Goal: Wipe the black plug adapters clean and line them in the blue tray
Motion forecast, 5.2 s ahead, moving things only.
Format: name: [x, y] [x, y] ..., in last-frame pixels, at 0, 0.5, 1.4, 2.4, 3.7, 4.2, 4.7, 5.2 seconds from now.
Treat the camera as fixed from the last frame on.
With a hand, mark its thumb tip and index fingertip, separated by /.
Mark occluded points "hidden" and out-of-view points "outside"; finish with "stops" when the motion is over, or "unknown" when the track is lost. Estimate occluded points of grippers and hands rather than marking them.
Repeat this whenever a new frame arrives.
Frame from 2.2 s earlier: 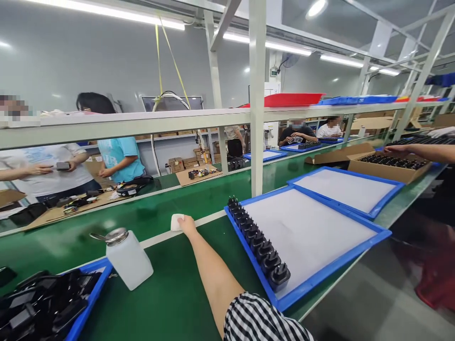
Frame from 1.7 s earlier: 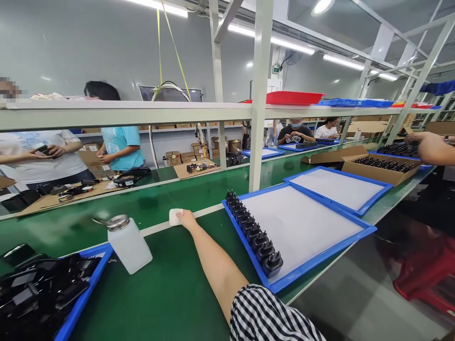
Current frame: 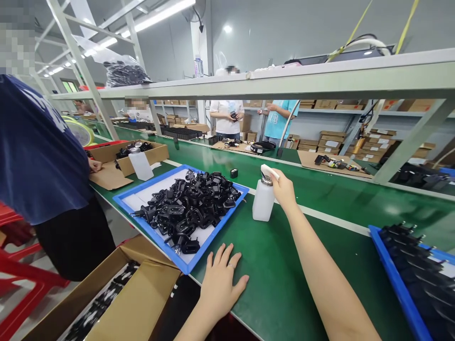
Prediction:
white wiping cloth: [269, 172] [270, 171] [270, 175] [269, 174] [300, 227] [306, 259] [285, 312] [338, 319]
black adapter body with circuit board: [234, 173] [234, 173] [234, 173] hidden hidden [276, 297] [269, 289] [272, 290]
left hand: [244, 273]/[241, 254] [244, 273]/[241, 254] [243, 273]/[241, 254] [244, 273]/[241, 254] [244, 273]/[245, 260] [283, 329]/[273, 267] [282, 321]/[274, 284] [272, 312]/[272, 279]
right hand: [272, 174]/[265, 169] [274, 175]/[268, 168] [273, 180]/[266, 170] [271, 178]/[265, 170] [297, 220]/[296, 228] [310, 265]/[296, 247] [306, 331]/[273, 302] [332, 304]/[319, 290]

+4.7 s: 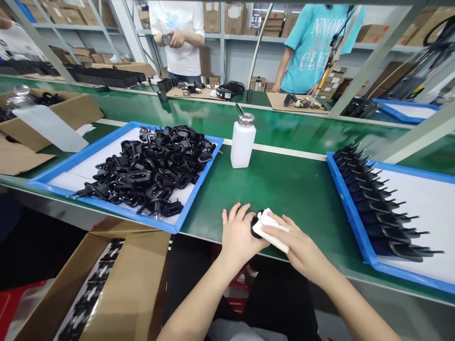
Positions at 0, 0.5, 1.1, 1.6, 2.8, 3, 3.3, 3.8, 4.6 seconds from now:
white wiping cloth: [271, 230] [306, 222] [304, 209] stops
black adapter body with circuit board: [257, 220] [260, 219] [251, 211] [251, 211] [252, 210] [253, 209] [255, 208] [247, 209] [256, 212]
black two-pin plug cover: [173, 208] [173, 208] [173, 206] [199, 202] [251, 203] [252, 204] [254, 203] [247, 207] [256, 209]
left hand: [268, 236]/[259, 215] [261, 234]/[257, 212] [171, 205]/[171, 198] [189, 201]/[193, 196] [249, 212]/[248, 200] [249, 213]/[250, 203] [246, 215]/[247, 210] [244, 220]/[244, 212] [245, 216]/[248, 209]
right hand: [288, 237]/[261, 227] [305, 214]/[293, 208] [263, 218]/[265, 193] [267, 219]/[265, 201] [254, 212]/[250, 197] [257, 211]/[251, 204] [257, 215]/[255, 208] [259, 210]/[257, 214] [256, 218]/[250, 215]

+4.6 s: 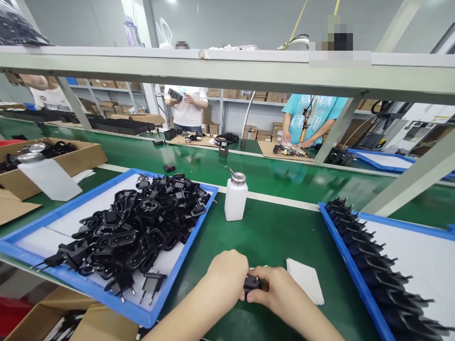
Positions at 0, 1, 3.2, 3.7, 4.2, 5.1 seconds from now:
black adapter body with circuit board: [251, 288] [283, 328] outside outside outside hidden
black two-pin plug cover: [251, 282] [281, 319] outside hidden hidden hidden
black adapter body with circuit board: [169, 168] [169, 168] [169, 168] [202, 182] [252, 206] outside
left hand: [238, 296]/[242, 282] [274, 326]/[275, 318] outside unknown
right hand: [251, 298]/[244, 294] [279, 336]/[277, 309] [309, 174]/[308, 171] unknown

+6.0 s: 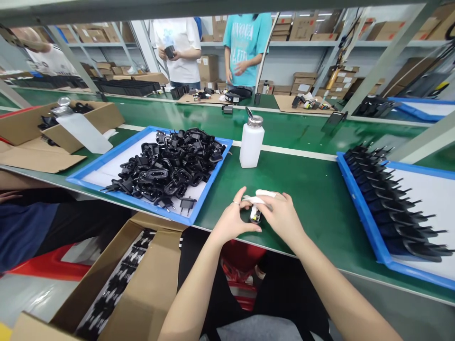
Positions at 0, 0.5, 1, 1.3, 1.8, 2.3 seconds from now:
white wiping cloth: [259, 198] [260, 213] [302, 212] stops
black two-pin plug cover: [186, 204] [186, 204] [186, 204] [186, 204] [186, 205] [242, 222]
left hand: [262, 229]/[244, 186] [264, 228]/[243, 184] [252, 226]/[252, 191] [204, 205]/[203, 185] [188, 208]/[188, 198] [250, 230]/[242, 215]
right hand: [257, 201]/[250, 200] [264, 226]/[252, 223] [308, 202]/[300, 200] [309, 196]/[320, 183] [305, 198]/[306, 190] [251, 235]/[245, 223]

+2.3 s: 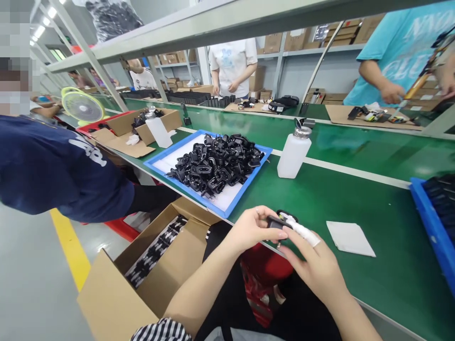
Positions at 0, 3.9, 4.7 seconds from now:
black adapter body with circuit board: [287, 218] [295, 223] [285, 218]
black two-pin plug cover: [277, 225] [295, 219] [286, 214]
left hand: [286, 234]/[278, 220] [287, 228]/[282, 228] [282, 226]/[279, 206]
right hand: [284, 241]/[280, 228] [270, 214]/[277, 222] [288, 220]/[283, 212]

